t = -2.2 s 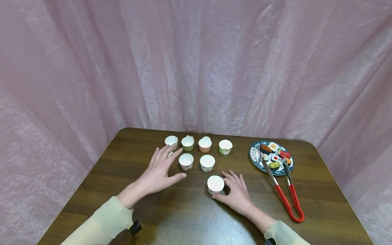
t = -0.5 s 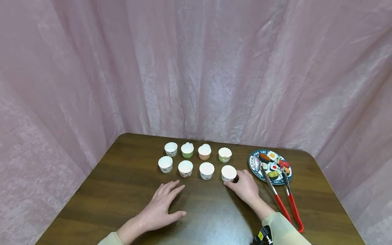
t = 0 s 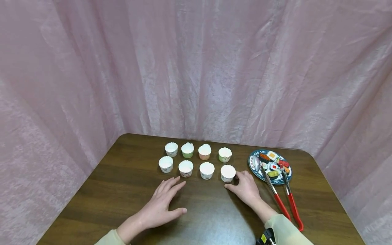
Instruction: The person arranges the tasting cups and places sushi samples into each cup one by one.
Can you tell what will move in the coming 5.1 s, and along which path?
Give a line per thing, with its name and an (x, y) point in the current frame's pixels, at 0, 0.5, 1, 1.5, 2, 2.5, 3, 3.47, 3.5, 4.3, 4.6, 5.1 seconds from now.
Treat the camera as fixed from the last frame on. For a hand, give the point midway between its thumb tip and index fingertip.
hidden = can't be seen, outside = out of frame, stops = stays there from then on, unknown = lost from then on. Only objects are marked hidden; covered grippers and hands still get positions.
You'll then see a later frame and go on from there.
red-handled metal tongs: (281, 194) (281, 194) (281, 194) (281, 194) (281, 194) (281, 191) (281, 191) (281, 190) (281, 191) (288, 177) (285, 165) (279, 161)
left hand: (184, 194) (175, 177) (160, 158) (151, 145) (167, 144) (170, 149) stops
right hand: (227, 180) (246, 184) (284, 182) (282, 192) (280, 195) (281, 196) (280, 200) (281, 199) (281, 199) (290, 185) (288, 172) (282, 170)

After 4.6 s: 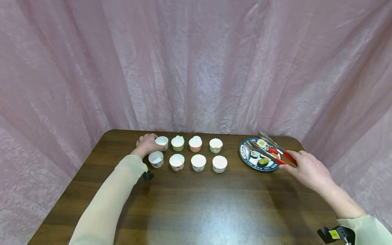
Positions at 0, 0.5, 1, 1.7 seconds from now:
red-handled metal tongs: (279, 154) (272, 151) (269, 152) (265, 151)
right hand: (278, 160) (273, 158) (272, 158) (268, 156)

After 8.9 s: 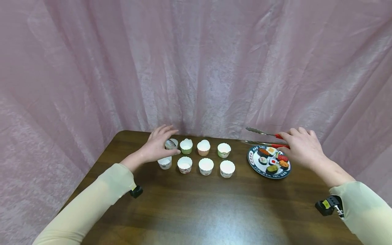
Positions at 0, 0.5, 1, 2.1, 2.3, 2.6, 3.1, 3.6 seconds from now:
red-handled metal tongs: (274, 140) (284, 143) (282, 147) (279, 147) (279, 147) (280, 148) (281, 146) (283, 143)
reddish-brown topped sushi piece: (263, 152) (263, 152) (263, 152) (264, 151) (264, 149) (264, 150) (266, 147) (264, 143)
right hand: (277, 143) (286, 145) (286, 151) (283, 149) (283, 148) (283, 148) (284, 148) (284, 145)

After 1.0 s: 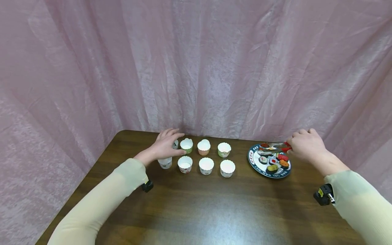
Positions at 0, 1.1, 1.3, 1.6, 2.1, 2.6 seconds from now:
reddish-brown topped sushi piece: (263, 151) (264, 150) (264, 149) (265, 150) (266, 147) (264, 143)

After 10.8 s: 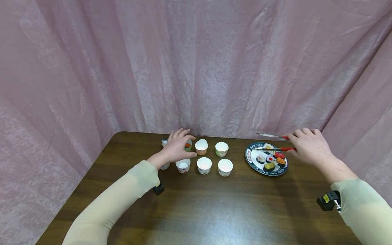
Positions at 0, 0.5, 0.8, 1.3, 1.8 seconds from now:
right hand: (285, 144) (292, 148) (292, 149) (290, 151) (288, 150)

